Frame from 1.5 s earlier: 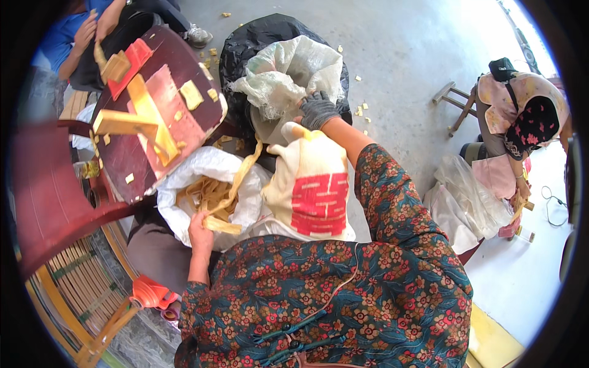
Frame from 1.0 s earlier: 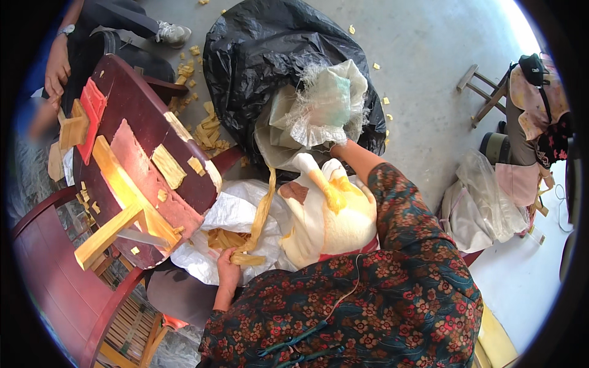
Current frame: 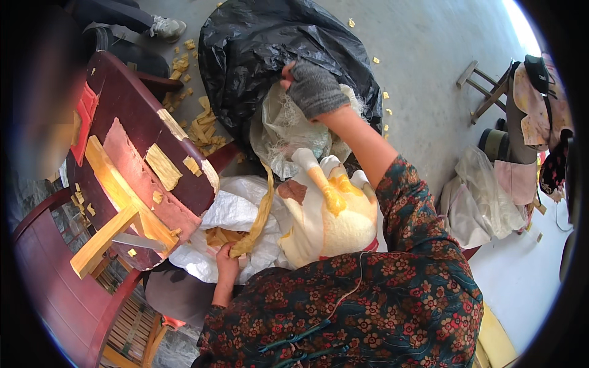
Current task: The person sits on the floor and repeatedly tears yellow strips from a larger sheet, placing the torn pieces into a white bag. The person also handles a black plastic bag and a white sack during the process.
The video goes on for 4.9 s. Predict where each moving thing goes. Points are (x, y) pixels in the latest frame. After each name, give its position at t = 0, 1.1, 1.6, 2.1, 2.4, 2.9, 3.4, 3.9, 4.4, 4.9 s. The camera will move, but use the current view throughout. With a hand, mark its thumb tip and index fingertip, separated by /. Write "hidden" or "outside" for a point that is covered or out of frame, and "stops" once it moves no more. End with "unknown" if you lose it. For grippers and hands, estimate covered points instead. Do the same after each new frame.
long yellow strip: (260, 217) (252, 230) (204, 225) (178, 191) (256, 174) (219, 218) (191, 213) (199, 195) (196, 204) (186, 221)
white bag of yellow strips: (230, 227) (230, 227) (230, 227) (230, 227) (230, 227) (230, 227) (242, 171) (238, 179) (201, 289) (201, 289)
left hand: (237, 248)/(240, 243) (234, 245)/(235, 239) (193, 244)/(197, 237) (148, 245)/(149, 237) (231, 202)/(222, 185) (198, 207)/(203, 201) (197, 217)/(211, 213) (204, 201)/(213, 194) (184, 203)/(210, 205) (175, 212)/(195, 203)
right hand: (286, 88)/(287, 76) (329, 160)/(330, 154) (266, 160)/(245, 144) (271, 125)/(274, 122) (243, 158)/(232, 151) (233, 204)/(217, 203) (270, 135)/(278, 127) (278, 130)/(280, 122) (198, 216)/(206, 208) (189, 234)/(184, 222)

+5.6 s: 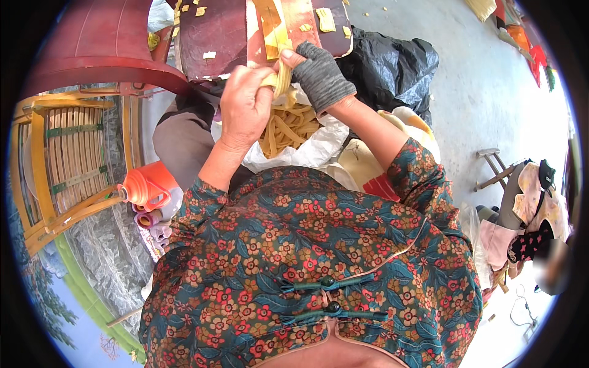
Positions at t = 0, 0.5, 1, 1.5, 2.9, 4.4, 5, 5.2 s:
long yellow strip: (279, 81) (275, 87) (266, 72) (272, 58) (274, 91) (266, 52) (279, 63) (265, 94)
left hand: (265, 84)/(272, 72) (266, 72)/(274, 55) (259, 71)/(267, 66) (266, 63)/(271, 52) (260, 99)/(265, 85) (255, 67)/(263, 59) (263, 86)/(270, 76) (262, 100)/(262, 98)
right hand: (278, 60)/(278, 66) (275, 62)/(274, 78) (270, 80)/(280, 72) (279, 64)/(277, 54) (268, 103)/(279, 103) (280, 49)/(283, 46) (276, 78)/(283, 66) (259, 109)/(267, 101)

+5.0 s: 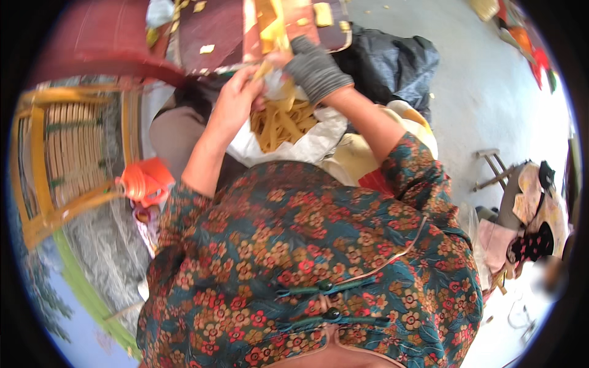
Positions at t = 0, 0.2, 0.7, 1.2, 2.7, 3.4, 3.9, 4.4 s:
long yellow strip: (273, 57) (260, 90) (279, 91) (253, 109) (258, 66) (264, 56) (255, 69) (250, 84)
left hand: (257, 82)/(265, 72) (256, 96)/(257, 93) (258, 105)/(267, 103) (249, 87)/(266, 86) (252, 71)/(258, 59) (274, 60)/(270, 47) (252, 81)/(254, 56) (250, 80)/(245, 72)
right hand: (270, 73)/(277, 60) (253, 105)/(262, 97) (259, 86)/(265, 94) (260, 114)/(253, 105) (260, 75)/(268, 63) (269, 42)/(273, 63) (267, 69)/(277, 67) (249, 89)/(256, 87)

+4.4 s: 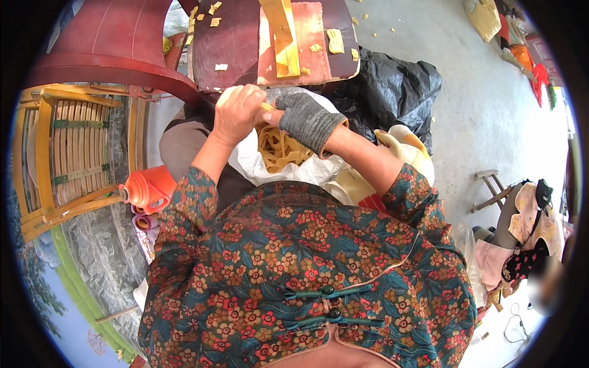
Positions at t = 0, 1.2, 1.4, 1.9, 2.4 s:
long yellow strip: (267, 107) (313, 114) (290, 140) (282, 105) (283, 85)
left hand: (266, 102)/(263, 94) (272, 78)/(269, 70) (283, 107)/(290, 105) (283, 108)/(289, 101) (266, 78)/(295, 53)
right hand: (266, 113)/(272, 110) (296, 62)/(304, 60) (277, 94)/(274, 82) (280, 91)/(279, 95) (288, 80)/(278, 83)

